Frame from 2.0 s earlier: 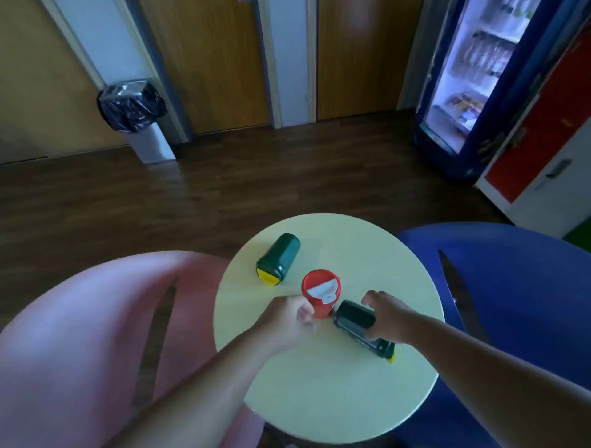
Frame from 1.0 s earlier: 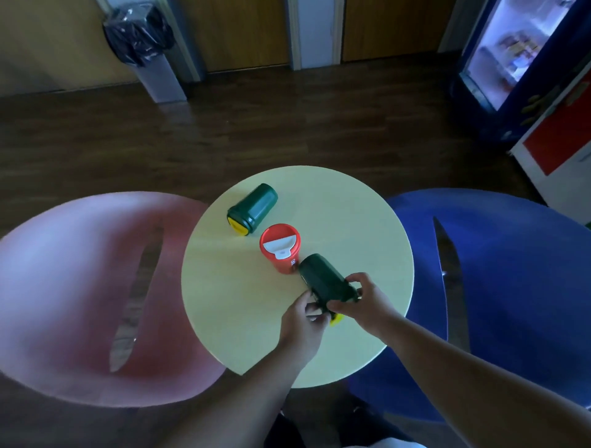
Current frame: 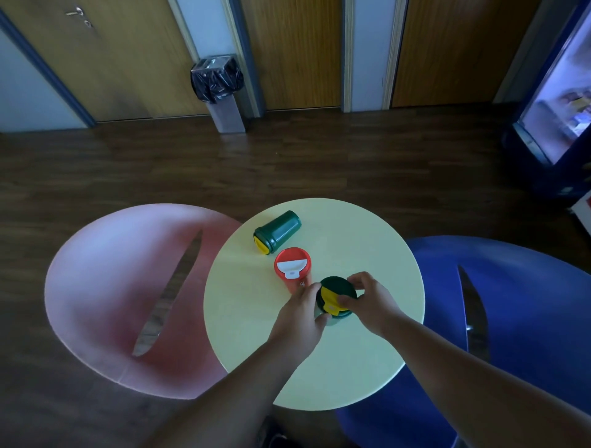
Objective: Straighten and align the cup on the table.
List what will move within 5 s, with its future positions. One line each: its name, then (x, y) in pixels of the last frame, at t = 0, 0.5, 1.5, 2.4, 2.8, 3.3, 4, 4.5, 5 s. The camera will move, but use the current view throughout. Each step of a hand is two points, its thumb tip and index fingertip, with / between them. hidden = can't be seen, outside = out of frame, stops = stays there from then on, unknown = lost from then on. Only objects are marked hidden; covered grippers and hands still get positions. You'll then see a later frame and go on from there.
green cup with yellow lid flap: (277, 232) (277, 232) (277, 232) (274, 230) (275, 229) (281, 216) (293, 228) stops
left hand: (330, 314)/(322, 285) (338, 313)/(325, 290) (282, 245)/(275, 238) (267, 240)/(262, 228) (271, 241)/(264, 227) (279, 224)/(278, 199) (284, 223)/(288, 208) (285, 229)/(288, 211) (299, 278)/(289, 246)
right hand: (339, 298)/(349, 282) (334, 314)/(341, 273) (311, 241)/(319, 217) (275, 235)/(286, 210) (276, 236)/(283, 212) (280, 227)/(287, 203) (292, 237)/(303, 210) (297, 242)/(311, 216) (318, 296)/(338, 266)

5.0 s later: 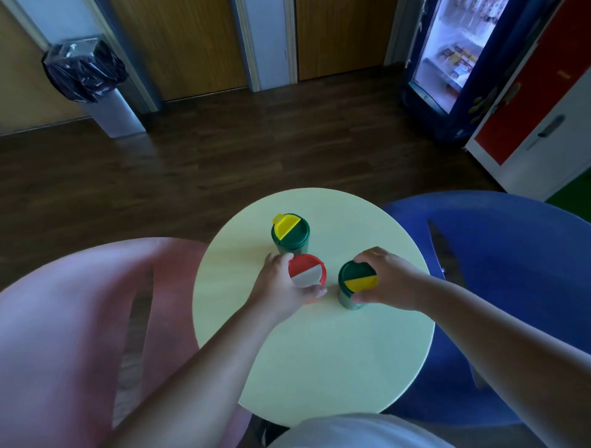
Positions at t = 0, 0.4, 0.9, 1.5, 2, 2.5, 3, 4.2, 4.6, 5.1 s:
green cup with yellow lid flap: (356, 283) (353, 282) (329, 267) (324, 265) (320, 261) (320, 257) (324, 252) stops
red cup with white lid flap: (307, 275) (305, 276) (290, 272) (288, 271) (284, 268) stops
left hand: (324, 287)/(292, 254) (320, 289)/(288, 255) (299, 291)/(279, 254) (305, 282)/(274, 256) (298, 284)/(273, 250) (292, 261)/(270, 241) (279, 230)/(274, 222) (284, 235)/(286, 218) (287, 236)/(285, 218) (282, 231)/(282, 213)
right hand: (353, 299)/(354, 259) (352, 303)/(354, 256) (329, 284)/(328, 241) (317, 273)/(325, 239) (317, 277)/(322, 237) (310, 263)/(319, 232) (303, 230)/(298, 213) (310, 236)/(309, 221) (311, 236)/(311, 222) (329, 229)/(332, 211)

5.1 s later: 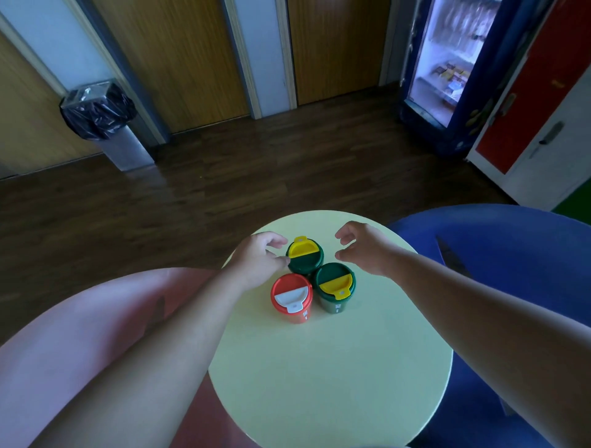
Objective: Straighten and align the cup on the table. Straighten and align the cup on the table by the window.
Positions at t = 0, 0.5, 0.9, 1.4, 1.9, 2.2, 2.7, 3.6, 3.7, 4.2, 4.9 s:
left hand: (290, 260)/(289, 242) (359, 265)/(364, 250) (548, 337)/(560, 315) outside outside unknown
right hand: (337, 255)/(338, 237) (431, 292)/(438, 273) outside unknown

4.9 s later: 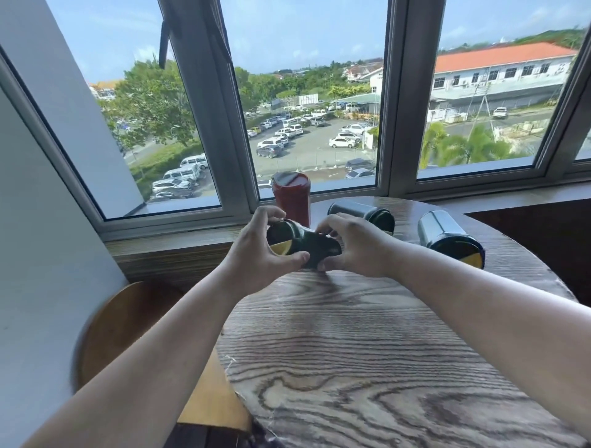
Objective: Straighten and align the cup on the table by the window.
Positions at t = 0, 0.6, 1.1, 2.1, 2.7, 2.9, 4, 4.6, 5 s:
green cup with yellow lid flap: (303, 245) (317, 239) (320, 239) (324, 225) stops
green cup with yellow lid flap: (362, 216) (362, 216) (362, 216) (362, 216) (383, 193) (383, 193) (380, 174) (360, 184) (361, 193)
left hand: (306, 257)/(285, 218) (318, 234)/(296, 206) (312, 233)/(300, 212) (358, 176)/(356, 159) (359, 215)/(376, 201) (356, 221)/(377, 207) (359, 200)/(369, 178) (351, 192)/(350, 178) (352, 190)/(347, 186)
right hand: (319, 267)/(317, 235) (319, 234)/(325, 204) (327, 226)/(334, 204) (381, 214)/(378, 188) (385, 224)/(381, 206) (382, 224)/(378, 209) (366, 172)/(377, 176) (359, 197)/(361, 176) (359, 196)/(364, 181)

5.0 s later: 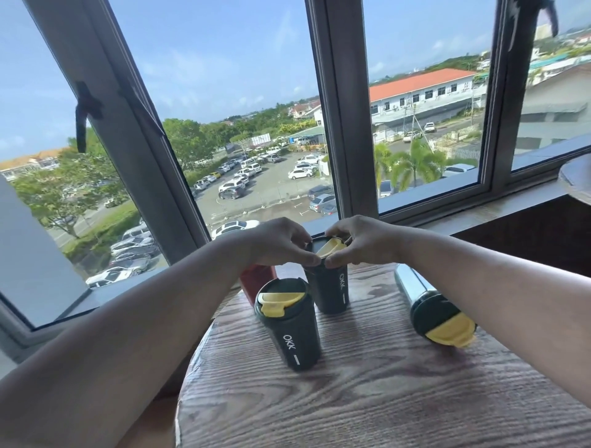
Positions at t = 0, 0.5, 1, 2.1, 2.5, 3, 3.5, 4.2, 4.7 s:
green cup with yellow lid flap: (289, 323) (289, 323) (289, 323) (289, 323) (289, 323) (289, 323) (289, 323) (293, 331) (294, 337)
green cup with yellow lid flap: (434, 307) (434, 307) (443, 307) (431, 274) (426, 270) (418, 288) (381, 305) (379, 310) (365, 318)
left hand: (318, 258)/(312, 250) (325, 247)/(323, 227) (446, 338)/(429, 284) (422, 256)/(414, 244) (426, 264)/(412, 234) (416, 287)/(408, 243) (382, 306)/(370, 260) (309, 326)/(301, 274) (300, 332)/(310, 289)
right hand: (326, 264)/(329, 241) (358, 251)/(357, 230) (447, 306)/(440, 278) (439, 248)/(447, 241) (440, 272)/(438, 239) (443, 281)/(436, 248) (407, 297)/(398, 261) (363, 316)/(356, 260) (347, 323)/(348, 277)

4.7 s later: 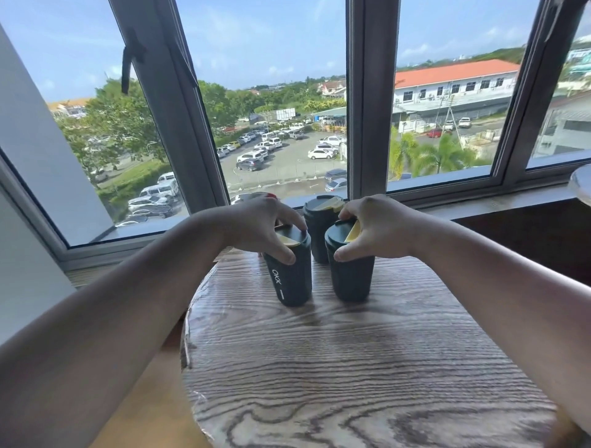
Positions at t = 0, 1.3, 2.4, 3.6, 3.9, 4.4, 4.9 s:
green cup with yellow lid flap: (322, 225) (322, 225) (320, 212) stops
green cup with yellow lid flap: (351, 262) (341, 269) stops
red cup with white lid flap: (259, 197) hidden (264, 223) (282, 219) stops
left hand: (294, 258)/(307, 229) (293, 234)/(291, 219) (266, 221)/(267, 196) (278, 223)/(290, 205) (281, 226)/(293, 207) (280, 229)/(297, 210) (276, 224)/(291, 206)
right hand: (333, 255)/(342, 224) (312, 231)/(324, 216) (323, 217)/(321, 192) (319, 218)/(311, 201) (318, 217)/(311, 203) (325, 219)/(313, 203) (330, 217)/(310, 206)

